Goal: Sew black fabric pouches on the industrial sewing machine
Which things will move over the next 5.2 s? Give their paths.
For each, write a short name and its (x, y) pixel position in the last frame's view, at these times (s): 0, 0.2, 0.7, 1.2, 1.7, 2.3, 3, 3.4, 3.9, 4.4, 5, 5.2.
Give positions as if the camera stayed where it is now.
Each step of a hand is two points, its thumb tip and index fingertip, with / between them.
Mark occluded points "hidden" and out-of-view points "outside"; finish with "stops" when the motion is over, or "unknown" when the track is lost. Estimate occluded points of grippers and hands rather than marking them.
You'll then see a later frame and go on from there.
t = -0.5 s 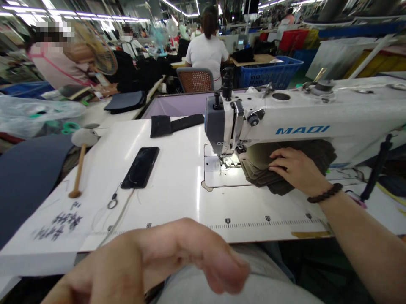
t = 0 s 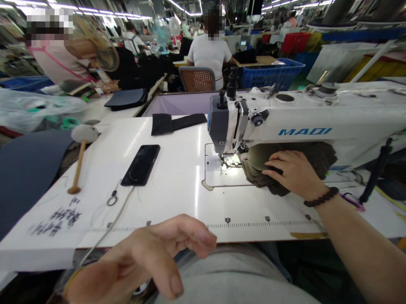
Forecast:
black fabric pouch with olive inner side: (265, 155) (265, 155) (272, 153) (283, 186) (239, 221) (202, 219) (201, 192) (199, 190) (198, 190) (200, 190) stops
left hand: (73, 287)/outside (76, 281)/(179, 290) (134, 265)/(204, 253) (270, 209)/(283, 194) (214, 227)/(223, 218) (169, 231)/(180, 219) (174, 195)/(174, 186) (167, 199)/(174, 186) (167, 197)/(174, 189) (168, 195)/(174, 188) stops
right hand: (265, 168)/(266, 167) (267, 167)/(266, 168) (287, 169)/(286, 172) (291, 250)/(285, 257) (262, 247)/(249, 229) (251, 237)/(233, 232) (229, 193)/(224, 185) (226, 194)/(222, 186) (226, 194)/(226, 189) stops

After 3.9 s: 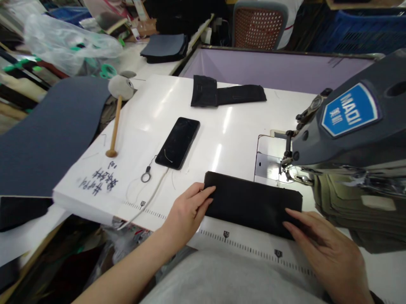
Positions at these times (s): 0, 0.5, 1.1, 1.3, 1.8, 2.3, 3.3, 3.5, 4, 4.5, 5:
black fabric pouch with olive inner side: (251, 204) (253, 204) (253, 205) (254, 205) (255, 205) (249, 202) (252, 203) (257, 202) (255, 200) (246, 199) (260, 180)
left hand: (208, 198)/(217, 190) (210, 195)/(217, 187) (210, 194)/(216, 185) (211, 194)/(216, 184) (212, 194)/(216, 185) (213, 188)/(216, 187) (217, 192)/(231, 189) (238, 200)/(238, 187) (262, 215)/(260, 190) (230, 206)/(228, 176) (261, 196)/(257, 169)
right hand: (291, 225)/(286, 212) (292, 218)/(283, 207) (292, 217)/(283, 206) (290, 219)/(283, 207) (287, 219)/(281, 206) (291, 214)/(281, 205) (289, 204)/(279, 202) (285, 206)/(282, 204) (269, 210)/(261, 193) (261, 211)/(262, 187) (282, 216)/(278, 202)

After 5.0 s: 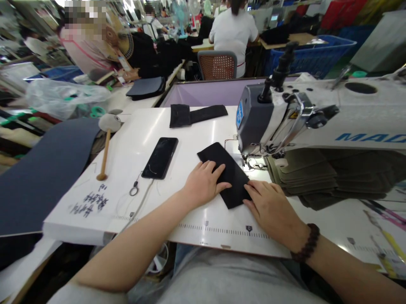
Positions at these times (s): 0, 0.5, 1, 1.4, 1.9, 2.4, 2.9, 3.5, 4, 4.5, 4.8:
black fabric pouch with olive inner side: (226, 173) (231, 155) (230, 151) (231, 149) (231, 148) (232, 154) (229, 148) (227, 141) (211, 153) (212, 174) (215, 173)
left hand: (229, 186)/(223, 165) (247, 181)/(242, 169) (245, 179)/(242, 164) (244, 178)/(242, 164) (244, 178)/(241, 168) (242, 183)/(242, 181) (242, 175)/(241, 173) (241, 167)/(241, 165) (241, 176)/(236, 171) (245, 194)/(239, 187) (241, 195)/(241, 194)
right hand: (246, 197)/(243, 187) (252, 185)/(248, 183) (251, 182)/(247, 177) (251, 181)/(247, 176) (251, 181)/(247, 177) (253, 187)/(248, 184) (250, 181)/(247, 175) (250, 178)/(246, 173) (250, 178)/(247, 172) (252, 179)/(249, 172) (249, 194)/(248, 192)

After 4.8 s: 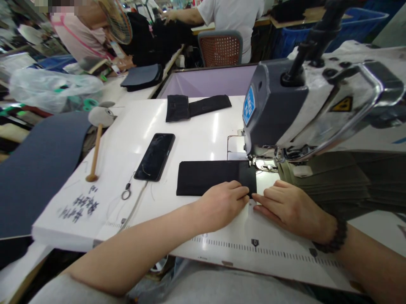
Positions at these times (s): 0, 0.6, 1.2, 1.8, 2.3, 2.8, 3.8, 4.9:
black fabric pouch with olive inner side: (216, 177) (214, 163) (214, 152) (211, 152) (219, 171) (229, 169) (234, 151) (235, 152)
left hand: (246, 205)/(247, 202) (243, 185)/(248, 180) (243, 170)/(247, 167) (219, 161)/(229, 150) (191, 174)/(187, 151) (233, 193)/(238, 178) (245, 177)/(246, 166) (248, 187)/(248, 188)
right hand: (257, 205)/(254, 200) (256, 190)/(253, 181) (256, 186)/(253, 177) (256, 186)/(252, 178) (258, 187)/(254, 179) (267, 189)/(260, 190) (257, 187)/(253, 177) (259, 194)/(254, 188)

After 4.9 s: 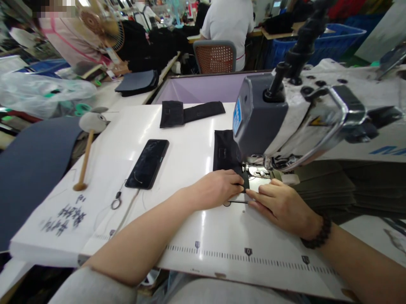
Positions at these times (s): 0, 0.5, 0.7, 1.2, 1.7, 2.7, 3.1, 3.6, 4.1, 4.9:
black fabric pouch with olive inner side: (228, 159) (227, 149) (226, 145) (223, 144) (210, 187) (209, 168) (208, 159) (208, 158) (218, 117) (218, 117)
left hand: (241, 194)/(242, 195) (240, 182)/(242, 181) (240, 178)/(242, 177) (238, 177)/(241, 174) (240, 213)/(242, 207) (237, 189)/(242, 184) (236, 176)/(239, 174) (235, 175)/(236, 172) (219, 169)/(222, 156) (209, 184)/(219, 181)
right hand: (251, 201)/(247, 195) (249, 191)/(246, 180) (249, 189)/(246, 179) (249, 189)/(246, 179) (255, 206)/(251, 203) (249, 195)/(246, 184) (249, 194)/(247, 182) (250, 195)/(247, 182) (257, 202)/(249, 192) (329, 194)/(318, 185)

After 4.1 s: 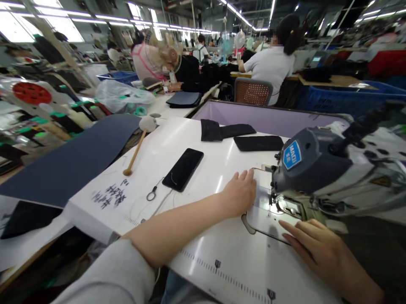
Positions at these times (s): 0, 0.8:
left hand: (251, 192)/(254, 181) (240, 204)/(249, 205)
right hand: (291, 239)/(280, 225) (381, 259)/(365, 244)

